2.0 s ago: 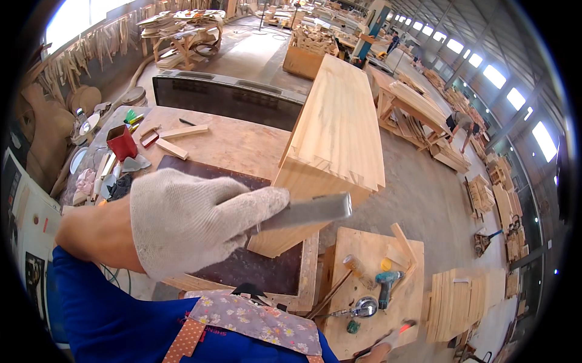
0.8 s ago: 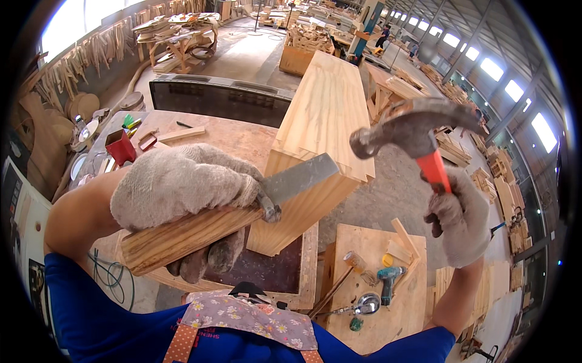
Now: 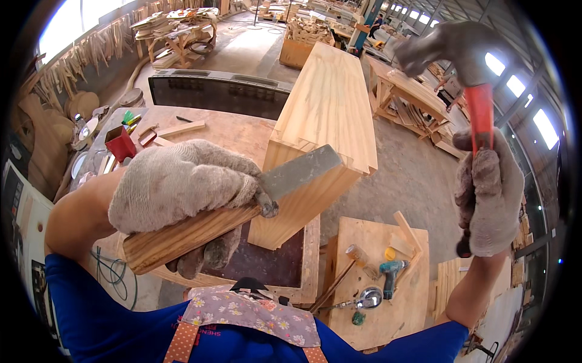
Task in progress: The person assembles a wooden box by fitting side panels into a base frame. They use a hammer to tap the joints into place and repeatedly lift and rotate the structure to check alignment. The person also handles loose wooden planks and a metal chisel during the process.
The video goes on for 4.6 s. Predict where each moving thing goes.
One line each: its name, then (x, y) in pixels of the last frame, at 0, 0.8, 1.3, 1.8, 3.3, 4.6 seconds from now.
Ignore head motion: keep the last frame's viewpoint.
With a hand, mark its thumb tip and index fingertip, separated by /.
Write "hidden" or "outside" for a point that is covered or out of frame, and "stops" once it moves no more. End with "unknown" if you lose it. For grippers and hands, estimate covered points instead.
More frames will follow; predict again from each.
metal chisel with wooden handle: (255, 196) (234, 178) (250, 191) (248, 189) (240, 150) (262, 159)
claw hammer with orange and black handle: (480, 127) (474, 160) (476, 155) (440, 153) (406, 169) (398, 241)
left hand: (252, 185)/(259, 204) (221, 177)/(242, 191) (246, 187)/(258, 207) (242, 188)/(252, 205) (216, 167)/(259, 159) (244, 181)/(299, 124)
right hand: (461, 156)/(443, 162) (476, 169)/(460, 177) (479, 169)/(460, 172) (450, 167)/(441, 173) (417, 184)/(420, 184) (408, 246)/(384, 251)

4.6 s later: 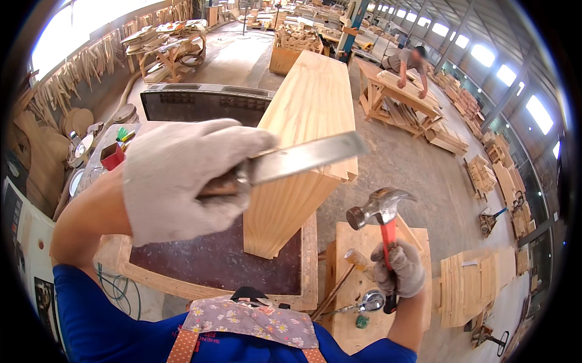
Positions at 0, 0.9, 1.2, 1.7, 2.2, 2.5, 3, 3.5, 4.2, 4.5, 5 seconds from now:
metal chisel with wooden handle: (244, 174) (236, 211) (212, 192) (220, 184) (196, 172) (194, 178) (227, 203) (225, 202) (220, 200) (212, 201) (205, 197)
claw hammer with orange and black handle: (389, 243) (357, 260) (343, 266) (348, 265) (373, 262) (409, 250) (428, 199) (397, 187) (425, 175) stops
left hand: (229, 196)/(276, 139) (228, 215)/(275, 158) (216, 199)/(258, 141) (218, 193)/(258, 145) (208, 185)/(243, 139) (202, 195)/(223, 158) (213, 215)/(205, 204) (215, 213)/(204, 200) (214, 214)/(203, 198) (206, 213)/(196, 198) (201, 209)/(196, 194)
right hand: (400, 248)/(377, 254) (365, 255)/(353, 262) (353, 257)/(342, 265) (352, 262)/(344, 268) (370, 277)/(370, 281) (398, 266)/(391, 270) (442, 251)/(424, 249) (422, 231)/(425, 241) (426, 237)/(425, 248) (443, 230)/(426, 245) (426, 235)/(421, 242)

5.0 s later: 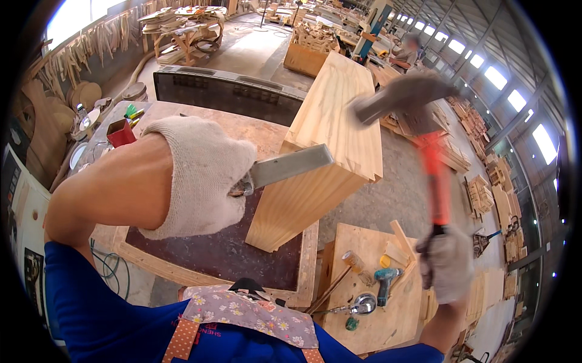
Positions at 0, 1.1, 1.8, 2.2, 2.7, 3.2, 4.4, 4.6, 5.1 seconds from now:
metal chisel with wooden handle: (246, 180) (159, 216) (154, 228) stops
claw hammer with orange and black handle: (436, 177) (401, 300) (360, 330) stops
dovetailed wooden box frame: (323, 147) (323, 147) (323, 147) (320, 156) (311, 148) (302, 173) outside hidden hidden
left hand: (222, 194)/(214, 178) (161, 220)/(158, 216) (183, 157)/(205, 165) (241, 69)/(274, 84) (296, 86)/(306, 89) (261, 123)/(284, 122) outside unknown
right hand: (430, 232)/(421, 240) (386, 306)/(383, 311) (342, 337)/(345, 339) (343, 337)/(347, 337) outside outside unknown

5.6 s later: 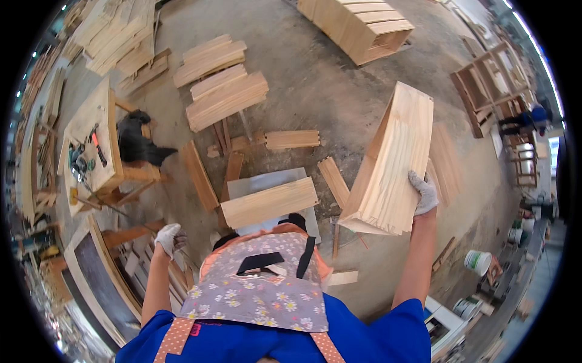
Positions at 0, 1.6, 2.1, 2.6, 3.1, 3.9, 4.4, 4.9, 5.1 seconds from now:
metal chisel with wooden handle: (135, 326) (135, 326) (135, 326) (135, 326) (135, 326) (138, 334) (142, 345) stops
dovetailed wooden box frame: (389, 163) (381, 144) (374, 145) (374, 145) hidden hidden hidden hidden hidden
wooden box frame with drilled front panel: (270, 202) (271, 202) (258, 202) (163, 242) (96, 264) (69, 290) (86, 309) (87, 308) (98, 291)
left hand: (177, 224)/(179, 224) (282, 203)/(270, 198) (213, 183)/(219, 198) (110, 257)/(127, 263) (121, 292)/(114, 291) (141, 326)/(144, 332) (142, 334)/(142, 332) (125, 333)/(126, 334) (132, 334)/(132, 334)
right hand: (411, 171)/(411, 163) (399, 170)/(408, 169) (335, 192)/(319, 203) (203, 151)/(211, 135) (51, 205)/(57, 191) unknown

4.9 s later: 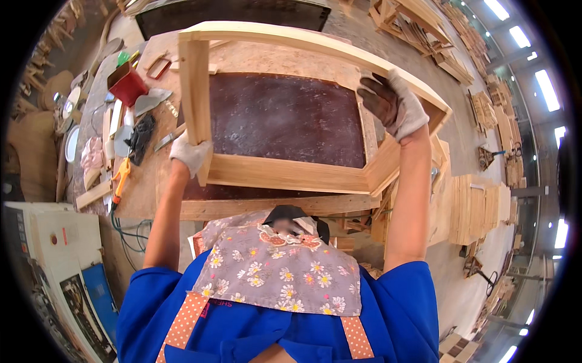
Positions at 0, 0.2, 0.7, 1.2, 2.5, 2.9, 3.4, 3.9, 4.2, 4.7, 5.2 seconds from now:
wooden box frame with drilled front panel: (296, 113) (293, 117) (287, 137) (295, 142) (261, 141) (268, 138) (306, 140) (305, 139) (295, 143) (290, 146) (285, 138)
left hand: (208, 141)/(204, 134) (200, 142)/(200, 136) (201, 149)/(198, 147) (207, 147)/(203, 145) (190, 135)/(190, 143) (195, 132)/(196, 140) (189, 151)/(193, 154) (196, 154)/(196, 152) (202, 152)/(205, 161) (205, 155)/(209, 164) (178, 164)/(192, 167)
right hand: (398, 76)/(384, 76) (412, 127)/(428, 125) (368, 163)/(376, 159) (372, 167)/(377, 164) (368, 172)/(365, 172) (370, 170)/(365, 172) (362, 154)/(369, 148) (365, 159)/(368, 152) (366, 160)/(367, 151) (368, 161)/(370, 153) (393, 160)/(389, 159)

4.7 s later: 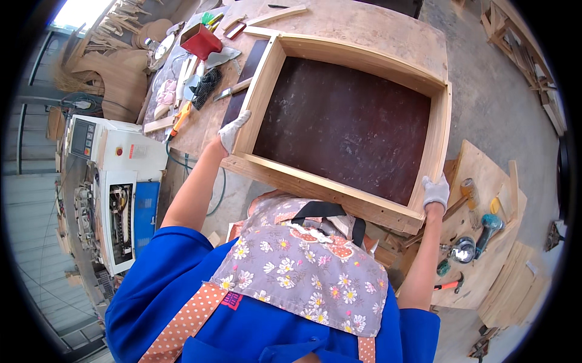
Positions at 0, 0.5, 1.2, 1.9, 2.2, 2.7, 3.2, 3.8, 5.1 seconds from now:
wooden box frame with drilled front panel: (338, 127) (347, 120) (328, 111) (336, 116) (346, 122) (353, 127) (352, 128) (346, 125) (355, 121)
left hand: (249, 112)/(257, 122) (225, 114)/(242, 121) (212, 109)/(222, 119) (223, 116)/(233, 122) (216, 119)/(238, 128) (225, 125)/(243, 126) (227, 124)/(244, 126) (230, 123)/(246, 129) (231, 103)/(249, 107)
right hand: (427, 177)/(434, 168) (456, 188)/(454, 185) (426, 215)/(424, 211) (450, 184)/(448, 180) (470, 111)/(461, 111) (449, 75)/(446, 84) (443, 77)/(442, 83) (439, 84)/(443, 87) (448, 180)/(444, 177)

